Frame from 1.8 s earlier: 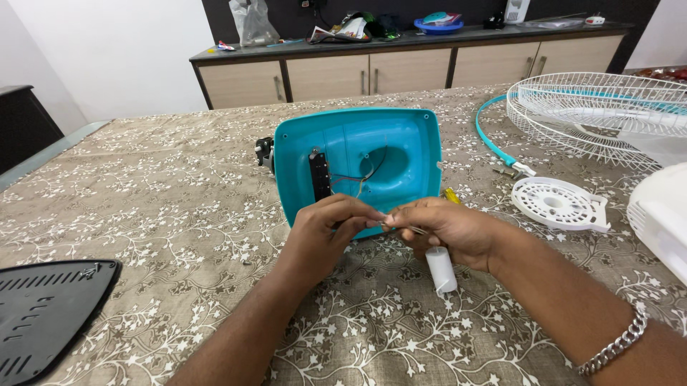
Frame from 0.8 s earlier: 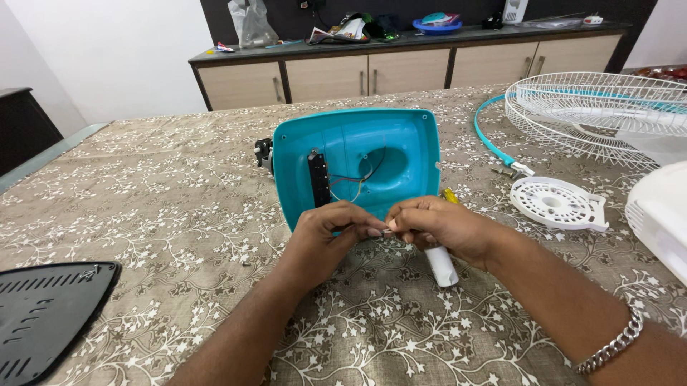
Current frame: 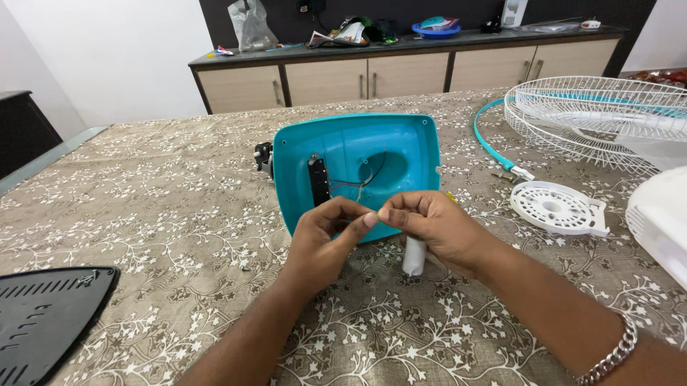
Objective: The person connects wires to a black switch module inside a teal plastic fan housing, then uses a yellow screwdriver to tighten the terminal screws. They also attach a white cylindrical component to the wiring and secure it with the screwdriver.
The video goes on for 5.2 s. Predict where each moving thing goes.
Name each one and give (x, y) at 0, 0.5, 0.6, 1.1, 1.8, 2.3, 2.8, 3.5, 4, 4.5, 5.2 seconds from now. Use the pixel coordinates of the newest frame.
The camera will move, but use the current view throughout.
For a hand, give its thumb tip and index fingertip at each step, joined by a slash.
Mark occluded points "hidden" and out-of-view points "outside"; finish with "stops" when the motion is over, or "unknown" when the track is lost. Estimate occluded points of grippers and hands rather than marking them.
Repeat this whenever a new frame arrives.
white cylindrical capacitor with leads: (414, 255) (436, 263) (440, 258) (440, 264) (443, 265) (439, 266) (435, 266) stops
left hand: (371, 221)/(369, 222) (366, 212)/(366, 205) (367, 219)/(363, 199) (371, 224)/(373, 212) (367, 228)/(374, 204) (368, 228)/(367, 222) (365, 224)/(363, 209) (366, 222)/(362, 225) (370, 232)/(368, 211) (366, 226)/(368, 217) (361, 214)/(365, 219)

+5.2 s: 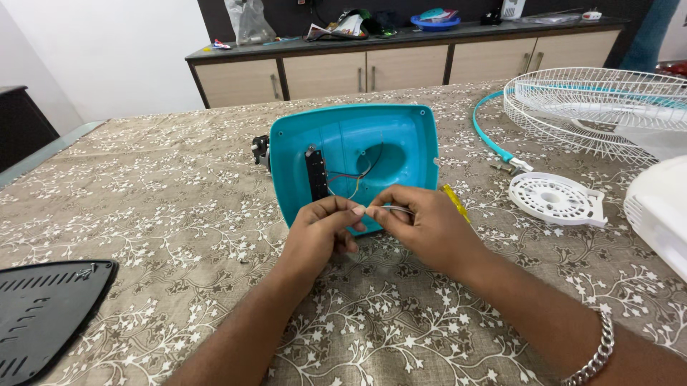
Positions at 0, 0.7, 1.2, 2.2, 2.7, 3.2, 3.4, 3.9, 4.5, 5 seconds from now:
white cylindrical capacitor with leads: (433, 262) (429, 260) hidden hidden (431, 257) (431, 249) (431, 245) (413, 205) (400, 223) (406, 226)
left hand: (360, 207)/(364, 212) (370, 217)/(364, 209) (351, 208)/(358, 216) (360, 211)/(367, 217) (367, 215)/(367, 193) (363, 211)/(365, 216) (362, 191)/(361, 195) (378, 162)/(365, 140) (367, 169)/(364, 161) (370, 175)/(369, 166)
right hand: (377, 215)/(380, 217) (385, 207)/(376, 221) (377, 217)/(379, 214) (377, 215)/(376, 206) (387, 200)/(387, 215) (377, 217)/(376, 212) (396, 185)/(393, 189) (404, 140)/(396, 143) (381, 161)/(372, 166) (379, 165)/(375, 170)

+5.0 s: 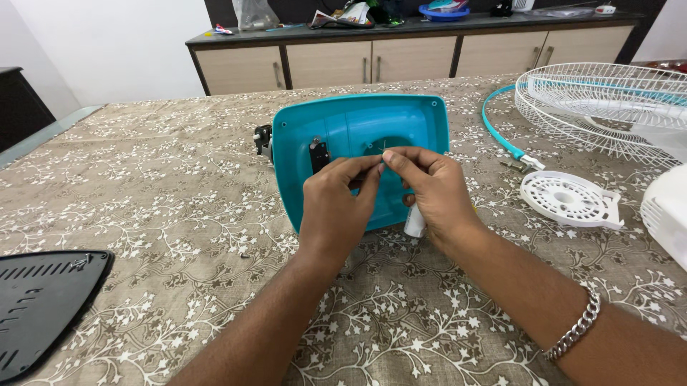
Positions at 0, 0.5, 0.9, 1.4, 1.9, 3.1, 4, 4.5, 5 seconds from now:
left hand: (380, 168)/(379, 157) (375, 163)/(382, 150) (361, 161)/(379, 152) (365, 170)/(371, 166) (371, 163)/(370, 182) (369, 147)/(379, 138) (366, 143)/(363, 142) (360, 169)/(368, 166) (352, 173)/(355, 158)
right hand: (390, 157)/(384, 162) (395, 156)/(390, 162) (382, 164)/(375, 174) (381, 168)/(372, 178) (381, 170)/(375, 172) (390, 165)/(381, 167) (383, 169)/(377, 169) (378, 176)/(372, 182) (378, 166)/(375, 168)

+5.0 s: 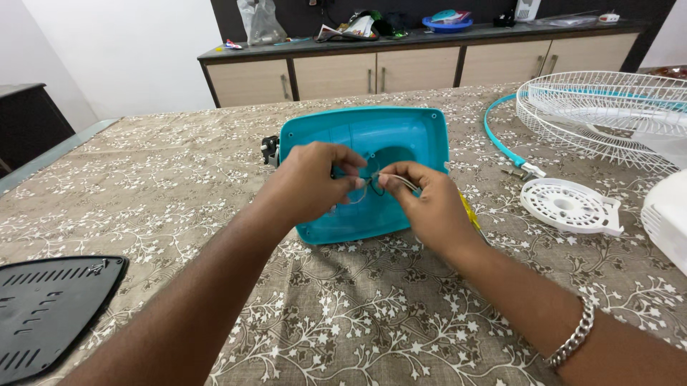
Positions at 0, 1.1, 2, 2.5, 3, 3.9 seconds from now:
left hand: (357, 183)/(361, 169) (367, 177)/(371, 175) (367, 184)/(376, 174) (368, 179)/(359, 185) (368, 177)/(368, 190) (415, 249)/(390, 216)
right hand: (381, 177)/(380, 179) (388, 178)/(381, 190) (386, 181)/(377, 188) (379, 186)/(373, 185) (383, 191)/(384, 187) (414, 162)/(409, 162)

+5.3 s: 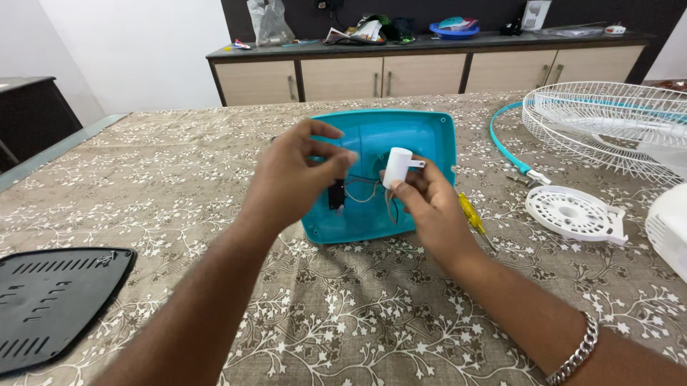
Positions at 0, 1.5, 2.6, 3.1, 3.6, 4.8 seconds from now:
white cylindrical capacitor with leads: (397, 168) (387, 182) (378, 180) (361, 163) (360, 164) (365, 167)
left hand: (351, 159)/(334, 138) (342, 196)/(333, 192) (393, 190)/(396, 168) (376, 171)/(375, 150) (371, 167)/(365, 161) (375, 169)/(369, 164)
right hand: (396, 178)/(394, 156) (399, 184)/(410, 167) (402, 178)/(395, 190) (403, 188)/(403, 178) (396, 190)/(397, 189) (406, 171)/(404, 168)

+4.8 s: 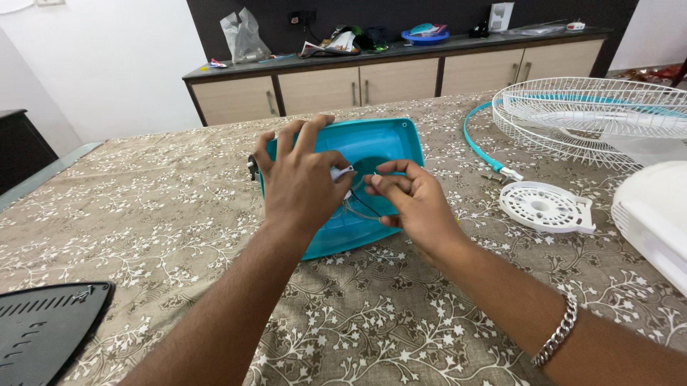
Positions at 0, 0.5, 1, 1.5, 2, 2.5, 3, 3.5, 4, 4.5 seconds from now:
yellow screwdriver: (449, 218) (449, 218) (449, 218) (449, 218) (449, 218) (449, 218) (445, 204) (433, 131) (385, 175) (390, 167)
small metal screw: (375, 174) (352, 168) hidden hidden hidden (355, 168) stops
right hand: (380, 179)/(378, 175) (362, 171)/(359, 173) (356, 171)/(356, 170) (359, 170)/(361, 170) (354, 169)/(375, 171) (432, 155)/(438, 166) (448, 215)/(453, 198) (426, 126)/(455, 114) (379, 182)/(387, 162) (381, 169)/(401, 160)

